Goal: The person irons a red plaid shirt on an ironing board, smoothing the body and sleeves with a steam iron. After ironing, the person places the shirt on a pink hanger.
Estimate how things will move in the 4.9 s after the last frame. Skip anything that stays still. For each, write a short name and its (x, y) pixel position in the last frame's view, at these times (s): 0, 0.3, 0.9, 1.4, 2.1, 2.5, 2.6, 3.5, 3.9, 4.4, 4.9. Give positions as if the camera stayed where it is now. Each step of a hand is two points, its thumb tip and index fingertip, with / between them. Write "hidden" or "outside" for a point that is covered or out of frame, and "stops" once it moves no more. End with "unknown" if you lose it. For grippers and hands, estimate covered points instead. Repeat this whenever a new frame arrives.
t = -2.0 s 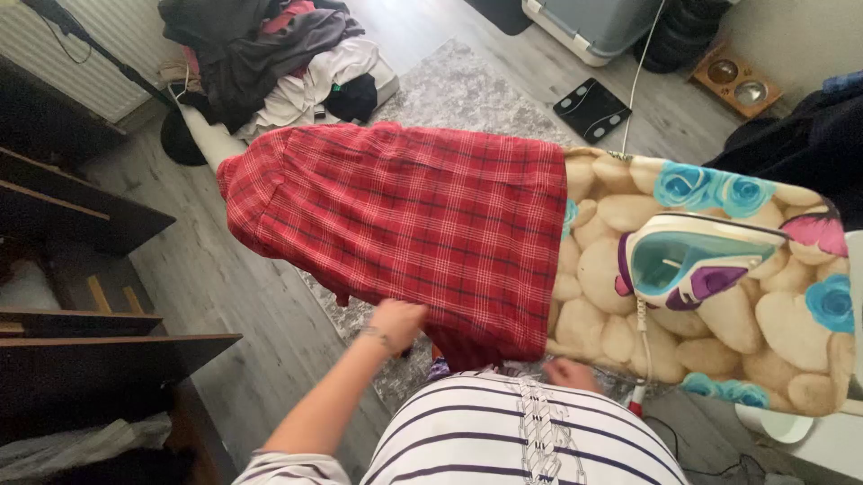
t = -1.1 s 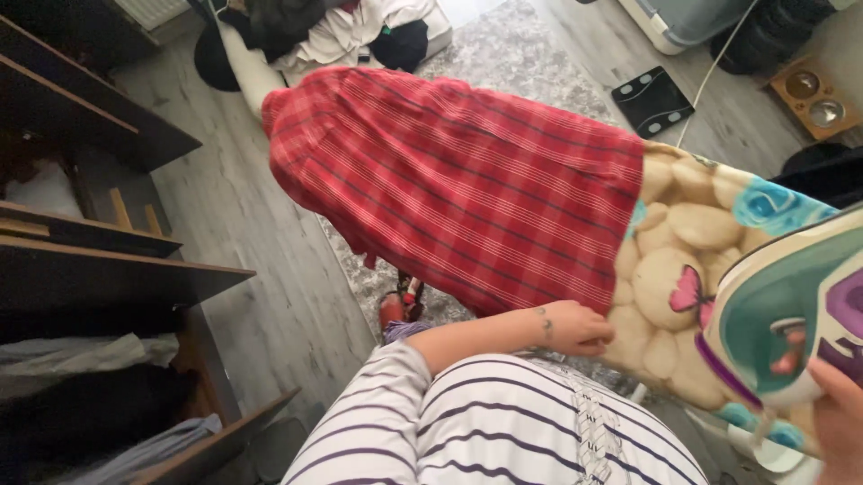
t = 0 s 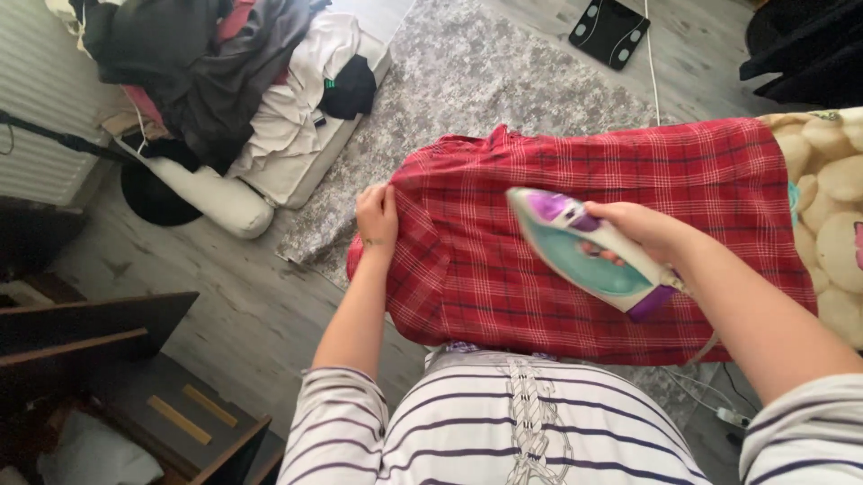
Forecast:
red plaid shirt: (566, 263) (566, 267) (583, 254) (559, 255) (575, 250) (584, 254) (576, 263) (569, 248) (560, 243) (555, 244) (544, 253)
white, teal and purple steam iron: (591, 251) (547, 233) (754, 268) (735, 257) (823, 271) (714, 240) (658, 215) (728, 299) (819, 365) outside (814, 241)
left hand: (390, 187)/(389, 187) (394, 189)/(391, 186) (392, 183)/(389, 189) (389, 191)/(384, 191) (391, 190)/(385, 189) (389, 197)/(383, 195) (387, 198)/(382, 199) (385, 182)/(381, 184) (395, 218)/(375, 201) (445, 298)/(427, 279) (359, 188)/(331, 182)
right hand: (589, 204)/(580, 232) (545, 188)/(538, 214) (802, 214)/(768, 229) (762, 206)/(738, 221) outside/(835, 238) (719, 194)/(714, 227) (658, 170)/(649, 197) (727, 248)/(720, 283) (821, 336)/(808, 337) outside (791, 285)/(796, 286)

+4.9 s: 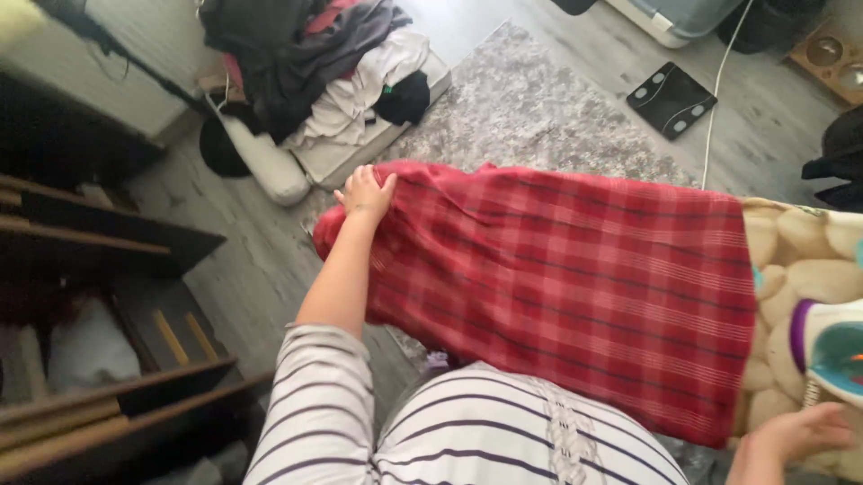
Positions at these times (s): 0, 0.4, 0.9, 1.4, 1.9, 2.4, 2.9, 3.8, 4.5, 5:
red plaid shirt: (553, 283) (550, 283) (521, 289) (518, 287) (524, 285) (539, 291) (542, 311) (542, 311) (507, 309) (538, 295)
left hand: (395, 173)/(373, 161) (399, 157)/(397, 152) (332, 329)/(327, 318) (353, 261)/(341, 230) (373, 203)/(368, 203) (406, 189)/(406, 182) (394, 335)/(367, 312) (467, 387)/(470, 379) (413, 361)/(417, 354) (357, 377)/(354, 372)
right hand: (814, 396)/(822, 400) (718, 382)/(726, 396) (705, 460)/(711, 468) (647, 295)/(681, 286) (697, 271)/(703, 267) (718, 313)/(726, 318) (654, 441)/(691, 427) (712, 455)/(715, 457) (664, 312)/(682, 323) (703, 304)/(724, 300)

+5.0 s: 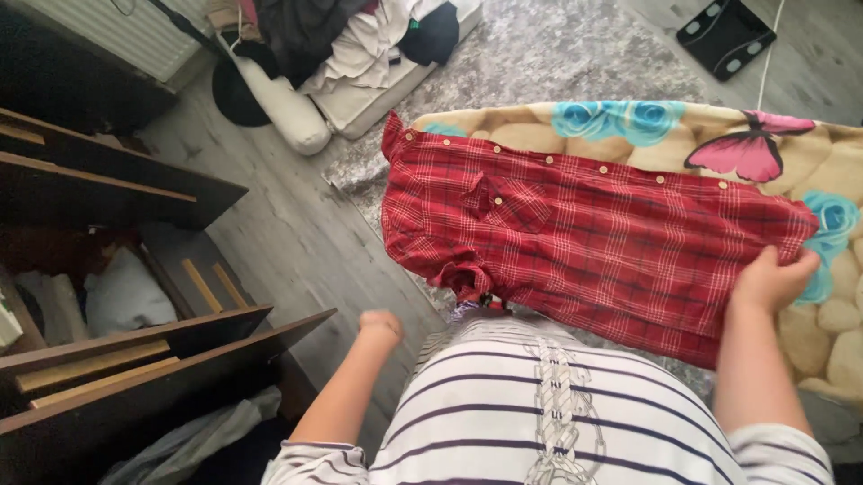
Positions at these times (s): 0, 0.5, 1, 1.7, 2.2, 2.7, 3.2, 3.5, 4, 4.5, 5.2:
red plaid shirt: (587, 242) (566, 262) (566, 245) (581, 220) (575, 237) (575, 237) (575, 237) (584, 225) (579, 229) (600, 234) (595, 239)
white, teal and purple steam iron: outside outside outside outside outside outside (697, 361) (716, 341) (763, 245) (769, 372) (711, 295)
left hand: (395, 326)/(391, 322) (414, 144)/(402, 146) (437, 112)/(423, 110) (628, 326)/(648, 304) (705, 383)/(724, 328) (719, 353)/(745, 334) (707, 207)/(733, 167) (745, 190)/(738, 182) (711, 193)/(708, 177) (697, 186)/(695, 179) (673, 173)/(665, 171)
right hand: (777, 247)/(803, 242) (754, 209)/(765, 218) (791, 203)/(818, 211) (677, 362)/(687, 346) (832, 405)/(842, 411) outside (718, 358)/(730, 358) (776, 311)/(770, 338) outside/(818, 222) outside/(818, 376) (770, 254)/(743, 278)

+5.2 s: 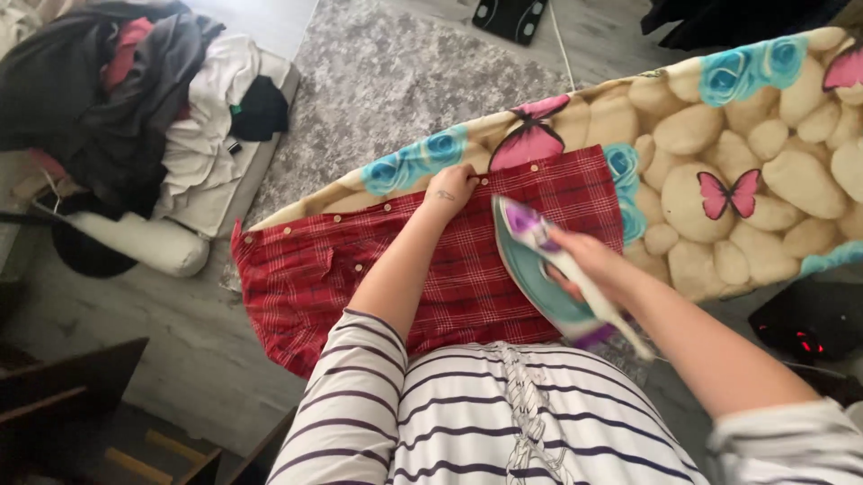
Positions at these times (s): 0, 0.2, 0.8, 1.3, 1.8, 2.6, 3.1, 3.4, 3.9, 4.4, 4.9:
red plaid shirt: (438, 269) (431, 274) (428, 283) (417, 290) (414, 294) (412, 302) (419, 295) (410, 307) (392, 311) (392, 311) (394, 302)
white, teal and purple steam iron: (550, 269) (523, 224) (506, 291) (478, 254) (441, 272) (441, 278) (444, 275) (435, 286) (364, 259) (383, 270) (464, 302)
left hand: (476, 181)/(470, 181) (457, 196)/(450, 195) (446, 189)/(442, 188) (410, 198)/(405, 198) (384, 216)/(375, 213) (343, 216)/(331, 211) (342, 290)/(320, 285) (344, 286)/(339, 282) (379, 313)/(364, 292) (384, 400)/(360, 369) (324, 395)/(324, 384)
right hand: (553, 236)/(546, 262) (528, 172)/(513, 204) (500, 249)/(503, 288) (477, 201)/(469, 229) (425, 232)/(421, 257) (409, 264)/(422, 280) (411, 276)/(424, 278) (402, 282)/(413, 293) (331, 250)/(350, 264) (344, 271)/(373, 278) (438, 321)/(443, 310)

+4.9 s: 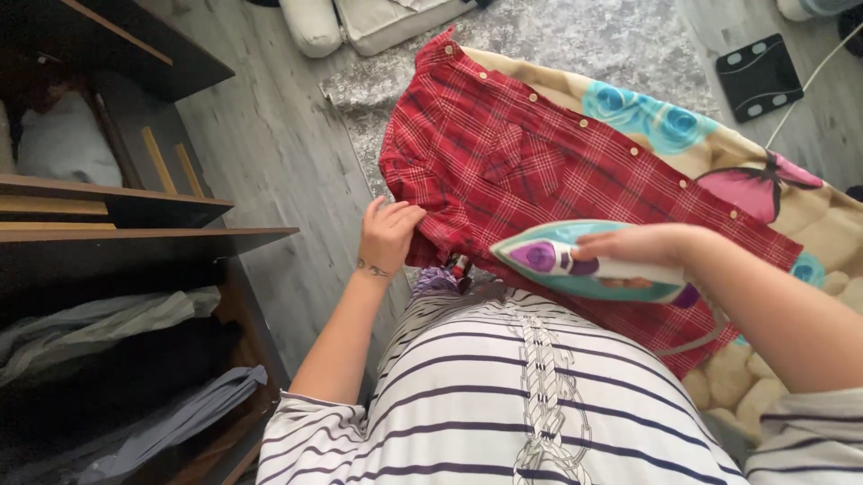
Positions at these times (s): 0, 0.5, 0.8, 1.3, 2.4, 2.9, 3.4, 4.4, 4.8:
red plaid shirt: (566, 202) (567, 212) (582, 211) (574, 179) (560, 174) (562, 181) (561, 189) (559, 197) (555, 186)
white, teal and purple steam iron: (593, 261) (652, 306) (555, 189) (470, 128) (499, 129) (562, 192) (555, 176) (555, 160) (543, 187)
left hand: (412, 223)/(422, 214) (412, 255)/(418, 245) (409, 153)/(386, 144) (396, 149)/(402, 159) (460, 66)/(456, 62) (463, 61)/(459, 58) (526, 102)/(527, 102) (507, 90)/(502, 84) (409, 62)/(399, 37)
right hand: (571, 253)/(568, 251) (633, 278)/(629, 294) (553, 170)/(546, 189) (457, 86)/(461, 124) (508, 76)/(490, 98) (578, 156)/(559, 186) (585, 129)/(563, 153) (582, 116)/(562, 145) (545, 156)/(538, 174)

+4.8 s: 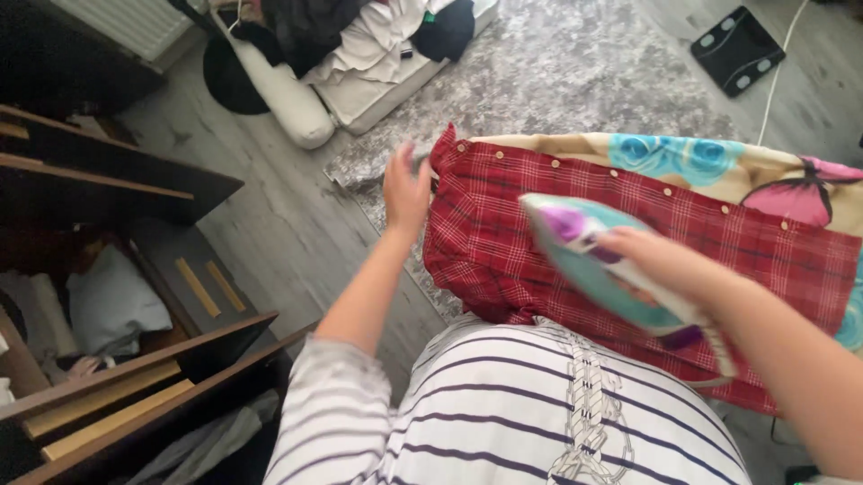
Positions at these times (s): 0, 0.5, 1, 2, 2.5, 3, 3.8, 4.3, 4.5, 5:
red plaid shirt: (620, 263) (631, 266) (656, 282) hidden hidden (741, 343) (675, 308) (699, 341) (672, 367) (569, 395)
white, teal and purple steam iron: (610, 267) (509, 240) (673, 280) outside outside stops
left hand: (428, 165)/(413, 145) (444, 276)/(447, 269) (432, 261)/(436, 254) unknown
right hand: (602, 237)/(597, 251) (483, 205)/(482, 226) (726, 276)/(678, 280) outside outside (731, 391)/(721, 363) (633, 396)/(648, 384) (655, 303)/(667, 273) (630, 428)/(631, 403) outside

